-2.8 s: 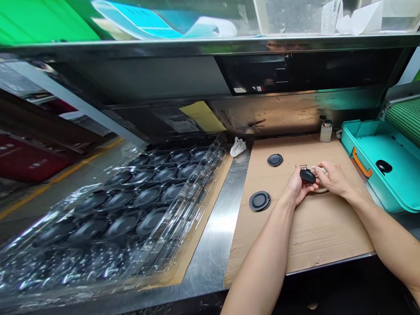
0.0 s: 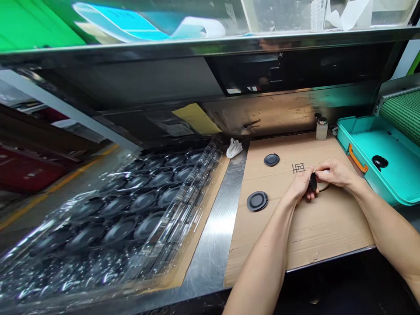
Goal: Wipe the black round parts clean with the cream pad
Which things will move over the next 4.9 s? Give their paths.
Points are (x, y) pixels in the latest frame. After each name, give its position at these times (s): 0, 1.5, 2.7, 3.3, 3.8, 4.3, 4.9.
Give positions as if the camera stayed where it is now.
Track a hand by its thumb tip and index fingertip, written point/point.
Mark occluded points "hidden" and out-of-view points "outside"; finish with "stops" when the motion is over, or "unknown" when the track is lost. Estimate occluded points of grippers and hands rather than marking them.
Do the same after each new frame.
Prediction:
cream half-round pad: (322, 186) (322, 186) (322, 186) (322, 186) (322, 186) (322, 186) (313, 180)
black round part: (313, 182) (312, 181) (302, 175) (311, 181) (311, 181) (311, 182) (292, 172)
left hand: (314, 165)/(319, 181) (312, 165)/(318, 181) (297, 166)/(313, 172) (308, 165)/(317, 178) (310, 166)/(318, 181) (309, 165)/(318, 179) (288, 165)/(304, 165)
right hand: (319, 174)/(317, 180) (316, 174)/(313, 177) (317, 169)/(314, 173) (315, 174)/(309, 177) (315, 172)/(313, 175) (321, 176)/(322, 181) (315, 185)/(310, 179)

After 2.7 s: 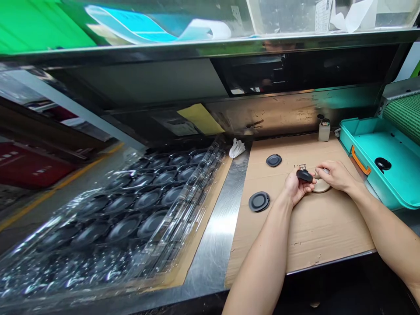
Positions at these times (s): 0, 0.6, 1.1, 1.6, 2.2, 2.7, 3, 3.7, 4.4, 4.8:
cream half-round pad: (321, 186) (321, 186) (321, 186) (321, 186) (316, 181) (310, 169) (314, 162) (313, 174) (312, 185) (312, 189)
black round part: (304, 176) (313, 182) (314, 182) (313, 183) (294, 172) (305, 173) (307, 172) (303, 170) (288, 170) (290, 171)
left hand: (299, 167)/(315, 173) (310, 166)/(320, 179) (312, 167)/(320, 182) (311, 166)/(321, 180) (291, 166)/(306, 166) (301, 164)/(309, 162) (301, 164)/(312, 162) (298, 164)/(307, 160) (279, 167)/(290, 160) (282, 167)/(294, 161)
right hand: (319, 169)/(316, 174) (318, 175)/(311, 177) (317, 172)/(315, 176) (324, 177)/(325, 182) (317, 186)/(312, 180) (307, 175)/(306, 170) (308, 172)/(309, 168) (308, 181)/(307, 169) (310, 181)/(308, 183) (310, 183)/(313, 189)

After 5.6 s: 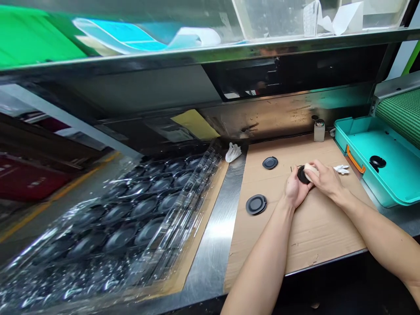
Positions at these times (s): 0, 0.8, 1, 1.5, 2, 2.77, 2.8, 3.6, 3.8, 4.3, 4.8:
black round part: (303, 175) (301, 175) (299, 173) (305, 173) (299, 179) (296, 175) (296, 176) (296, 176) (300, 176) (274, 161) (273, 160)
left hand: (297, 165)/(309, 164) (296, 164)/(303, 165) (310, 170)/(295, 159) (318, 176)/(298, 156) (310, 180)/(303, 171) (290, 166)/(301, 167) (290, 166)/(301, 167) (291, 164)/(304, 166) (299, 163)/(299, 163) (277, 166)/(275, 150) (275, 164)/(276, 159)
right hand: (307, 171)/(308, 166) (313, 168)/(317, 166) (313, 172)/(315, 170) (313, 174)/(314, 172) stops

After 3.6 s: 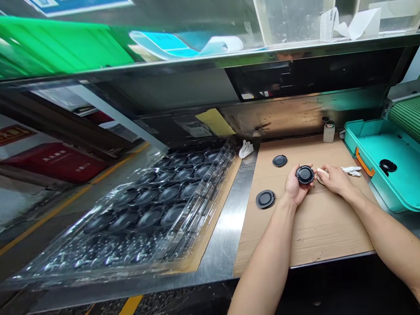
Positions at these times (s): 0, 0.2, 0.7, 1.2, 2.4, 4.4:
cream half-round pad: (322, 174) (322, 175) (321, 175) (320, 174) (319, 169) (310, 184)
black round part: (304, 174) (308, 174) (283, 158) (282, 158) (271, 158) (271, 158)
left hand: (300, 162)/(312, 165) (308, 162)/(307, 162) (286, 164)/(285, 148) (284, 162)/(285, 158) (301, 163)/(300, 157) (372, 132)/(351, 139)
right hand: (319, 171)/(321, 171) (319, 170)/(321, 171) (320, 171)/(322, 173) (320, 172)/(322, 174) (317, 169)/(318, 166) (309, 190)/(309, 183)

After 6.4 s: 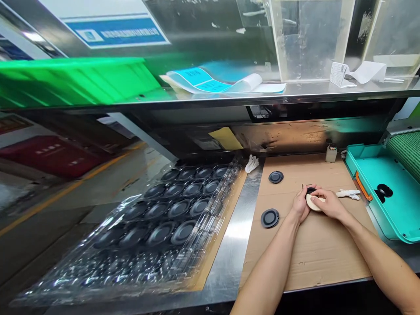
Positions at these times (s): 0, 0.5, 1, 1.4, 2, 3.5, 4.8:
cream half-round pad: (313, 202) (320, 193) (313, 186) (310, 195) (310, 198) (324, 192) (323, 205)
black round part: (310, 192) (313, 195) (310, 194) (308, 199) (309, 201) (307, 195) (308, 193)
left hand: (307, 184)/(315, 186) (307, 184)/(315, 186) (307, 183)/(315, 185) (308, 183)/(317, 185) (310, 183)/(318, 188) (302, 188)/(308, 184) (317, 195)/(302, 177)
right hand: (315, 197)/(312, 197) (318, 193)/(315, 190) (316, 191)/(317, 183) (315, 190)/(316, 182) (316, 190)/(318, 182) (323, 189)/(325, 184) (333, 185)/(331, 185)

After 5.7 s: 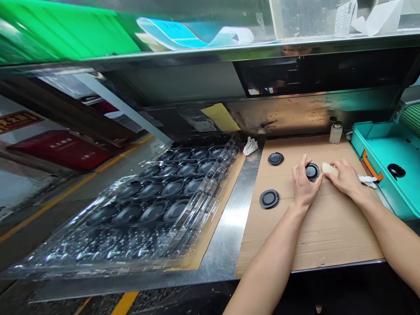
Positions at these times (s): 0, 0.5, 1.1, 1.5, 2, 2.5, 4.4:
cream half-round pad: (329, 170) (331, 170) (331, 170) (331, 170) (332, 170) (319, 185) (326, 186)
black round part: (312, 171) (312, 175) (311, 175) (309, 176) (320, 181) (292, 204) hidden
left hand: (322, 175)/(308, 155) (303, 166)/(317, 166) (302, 168)/(316, 167) (301, 170)/(317, 170) (319, 166)/(324, 171) (291, 190)/(300, 192) unknown
right hand: (327, 173)/(330, 166) (329, 171)/(332, 168) (329, 171)/(332, 169) (329, 171)/(332, 169) (329, 170)/(333, 167) (316, 186)/(314, 176) (321, 174)/(323, 175)

